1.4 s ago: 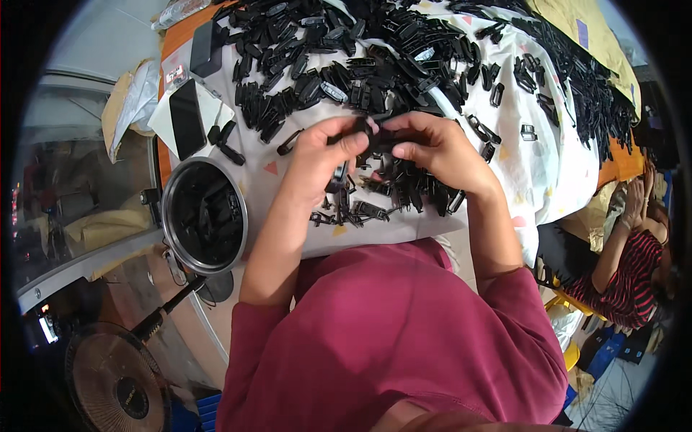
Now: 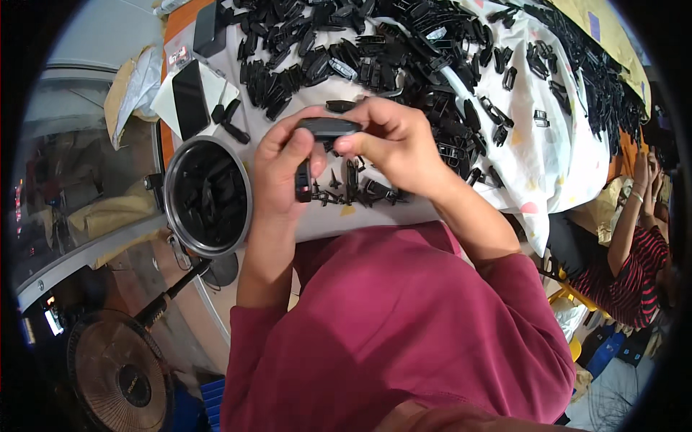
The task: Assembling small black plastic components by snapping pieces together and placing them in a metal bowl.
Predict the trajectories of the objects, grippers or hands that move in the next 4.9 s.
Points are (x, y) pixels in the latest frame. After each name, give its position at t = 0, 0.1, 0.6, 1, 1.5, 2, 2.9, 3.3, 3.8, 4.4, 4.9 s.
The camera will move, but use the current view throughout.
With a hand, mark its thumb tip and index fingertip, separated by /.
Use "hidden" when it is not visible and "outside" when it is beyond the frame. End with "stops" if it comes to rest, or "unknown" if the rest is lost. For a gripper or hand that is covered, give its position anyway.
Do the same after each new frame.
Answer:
black plastic clip: (328, 127) (290, 151) hidden hidden hidden hidden hidden hidden hidden hidden hidden
black oblong clip cover: (303, 181) (278, 202) (314, 136) (356, 133) (362, 129) (270, 127) (327, 149) (322, 134) (336, 137) (326, 170) hidden
black slotted clip frame: hidden hidden (354, 147) (380, 133) (377, 123) (346, 152) (401, 114) (396, 118) (376, 115) (351, 134) hidden
black open rectangular frame: (298, 121) (298, 121) (298, 121) (298, 121) (298, 121) (298, 121) (298, 121) (298, 121) (298, 121) (298, 121) (315, 127)
left hand: (311, 135)/(326, 116) (255, 150)/(264, 135) (315, 153)/(324, 134) (368, 155)/(347, 128) (371, 146)/(359, 120) (269, 111)/(272, 101) (342, 134)/(317, 129) (358, 136)/(340, 120) (381, 129)/(366, 109) (319, 135)/(324, 120) (319, 132)/(310, 124)
right hand: (345, 143)/(347, 131) (333, 152)/(335, 137) (368, 151)/(363, 122) (383, 139)/(378, 110) (387, 157)/(379, 130) (359, 156)/(351, 139) (415, 109)/(399, 84) (410, 105)/(399, 102) (386, 111)/(390, 120) (395, 144)/(389, 117) (399, 129)/(395, 116)

